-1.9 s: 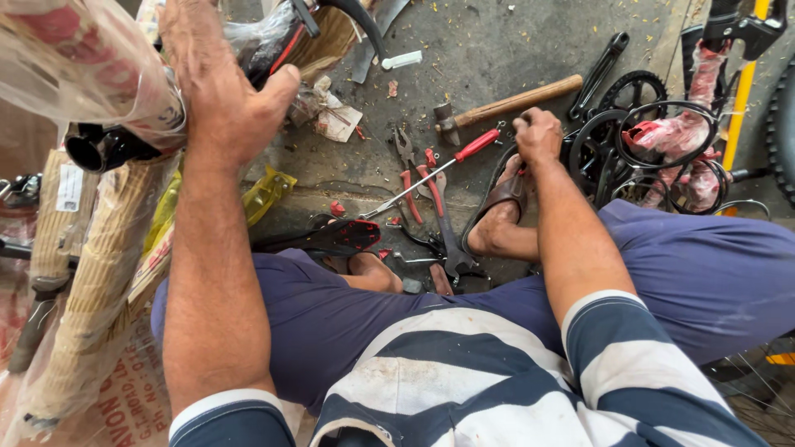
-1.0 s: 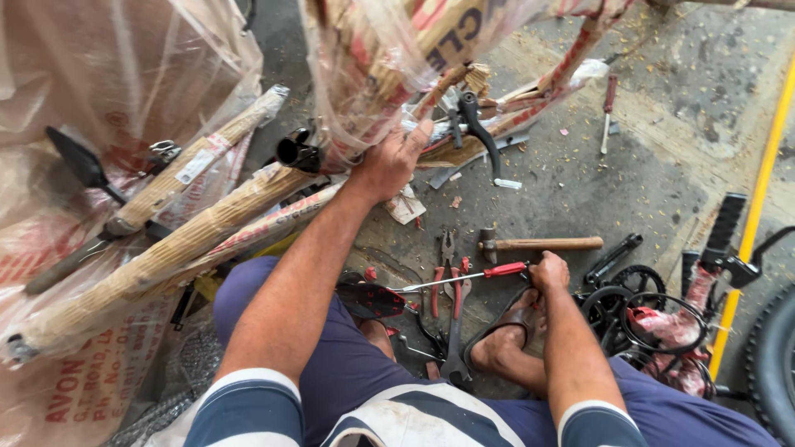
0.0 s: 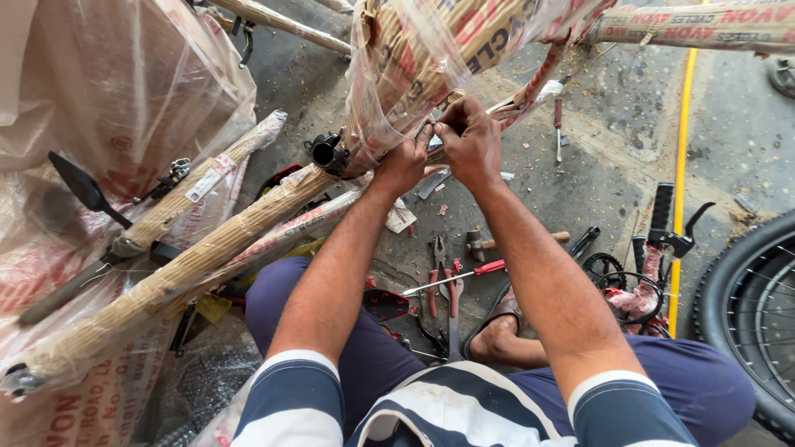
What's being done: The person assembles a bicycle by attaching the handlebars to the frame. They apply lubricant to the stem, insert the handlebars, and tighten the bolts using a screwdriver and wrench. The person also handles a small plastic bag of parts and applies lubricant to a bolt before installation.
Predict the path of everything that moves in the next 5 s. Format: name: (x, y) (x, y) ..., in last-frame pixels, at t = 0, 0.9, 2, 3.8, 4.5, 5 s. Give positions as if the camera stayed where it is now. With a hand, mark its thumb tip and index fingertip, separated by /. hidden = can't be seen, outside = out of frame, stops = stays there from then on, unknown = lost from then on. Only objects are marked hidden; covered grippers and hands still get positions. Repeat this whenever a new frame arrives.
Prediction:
left hand: (432, 163)/(430, 121) (436, 146)/(430, 130) (432, 147)/(432, 132) (447, 121)/(439, 117) unknown
right hand: (438, 124)/(447, 122) (435, 138)/(433, 127) (468, 104)/(467, 107) unknown

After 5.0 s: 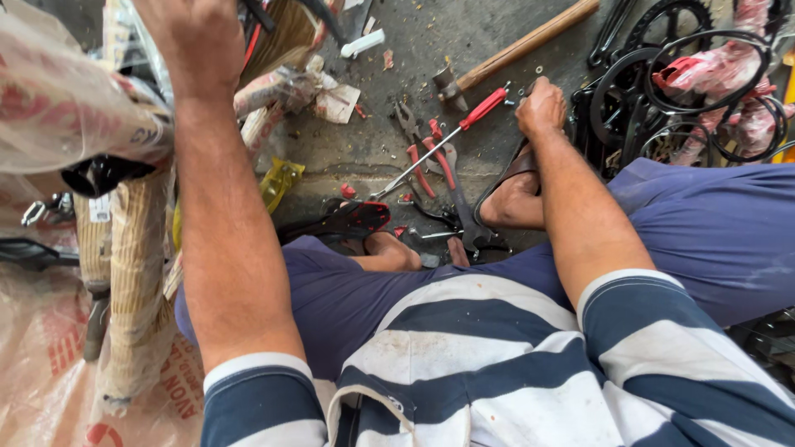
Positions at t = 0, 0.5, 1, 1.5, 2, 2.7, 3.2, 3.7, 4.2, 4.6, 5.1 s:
small steel bolt: (509, 103) (508, 95) (472, 117) (400, 160) (384, 180) (372, 207) hidden hidden hidden hidden hidden
right hand: (521, 94)/(532, 86) (511, 98)/(513, 95) (503, 29)/(508, 27) (419, 149)/(409, 143) (412, 176)/(400, 163) (389, 210)/(381, 200) outside unknown

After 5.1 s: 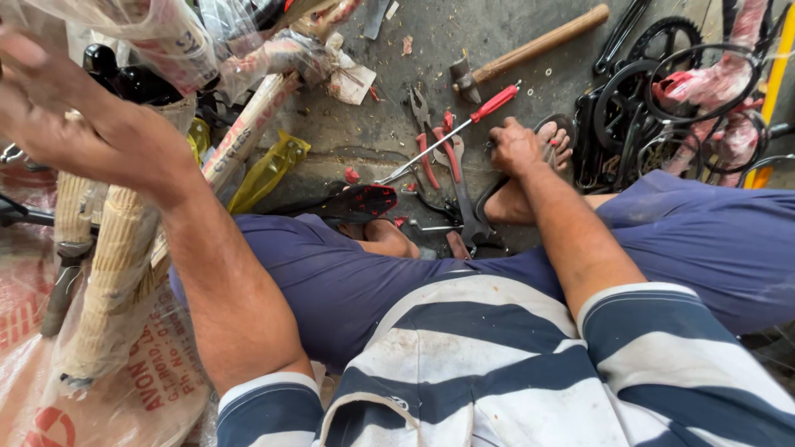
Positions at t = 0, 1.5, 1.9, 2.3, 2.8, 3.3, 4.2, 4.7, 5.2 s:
small steel bolt: (491, 145) (411, 170) (410, 172) hidden hidden hidden hidden hidden hidden
left hand: (46, 63)/(22, 29) (403, 171)/(405, 158) (405, 188)/(409, 170) outside outside outside outside outside outside
right hand: (494, 146)/(493, 139) (418, 184)/(415, 171) (421, 177)/(415, 158) outside unknown

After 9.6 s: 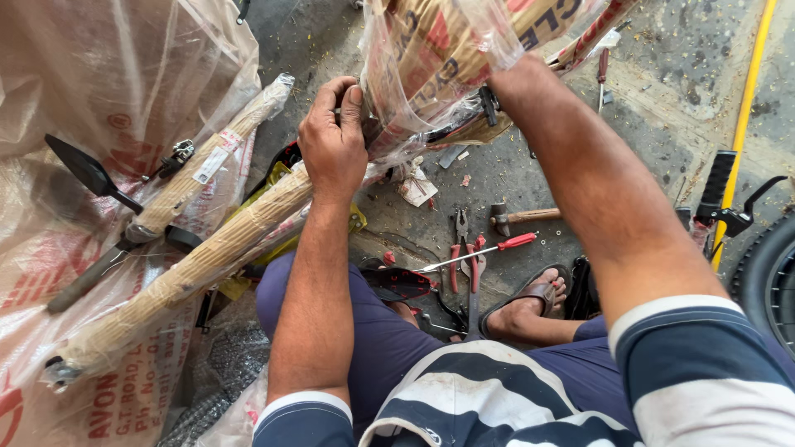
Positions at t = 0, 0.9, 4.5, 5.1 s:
right hand: (440, 18)/(444, 18) (447, 13)/(453, 12) (438, 282)/(441, 274) (512, 216)/(490, 205)

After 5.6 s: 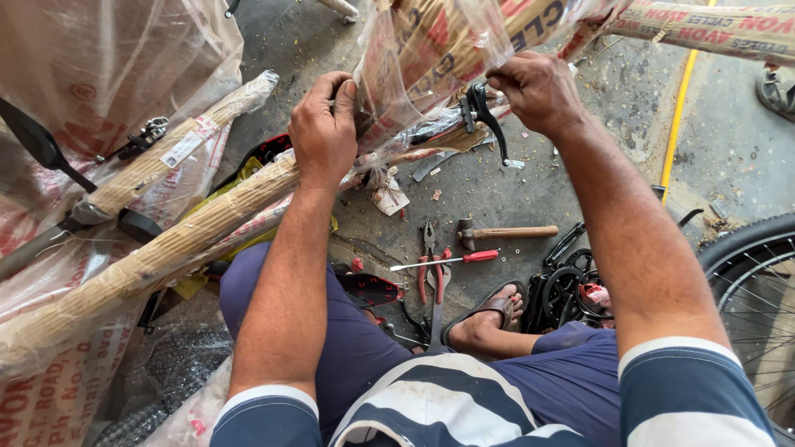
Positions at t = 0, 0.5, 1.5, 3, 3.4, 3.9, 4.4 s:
small metal hex key: (487, 81) (488, 79) hidden (457, 94) (450, 93) (474, 81) (498, 69)
left hand: (350, 80)/(346, 80) (352, 81)/(349, 81) (350, 80)/(348, 82) (338, 90)/(338, 90) (334, 93)/(334, 93) (348, 79)/(344, 76) (349, 82)/(347, 78)
right hand: (491, 78)/(492, 78) (495, 77)/(497, 84) (489, 81)/(497, 91) (452, 116)/(480, 90) (453, 100)/(487, 103) (465, 71)/(475, 83) (507, 53)/(504, 59)

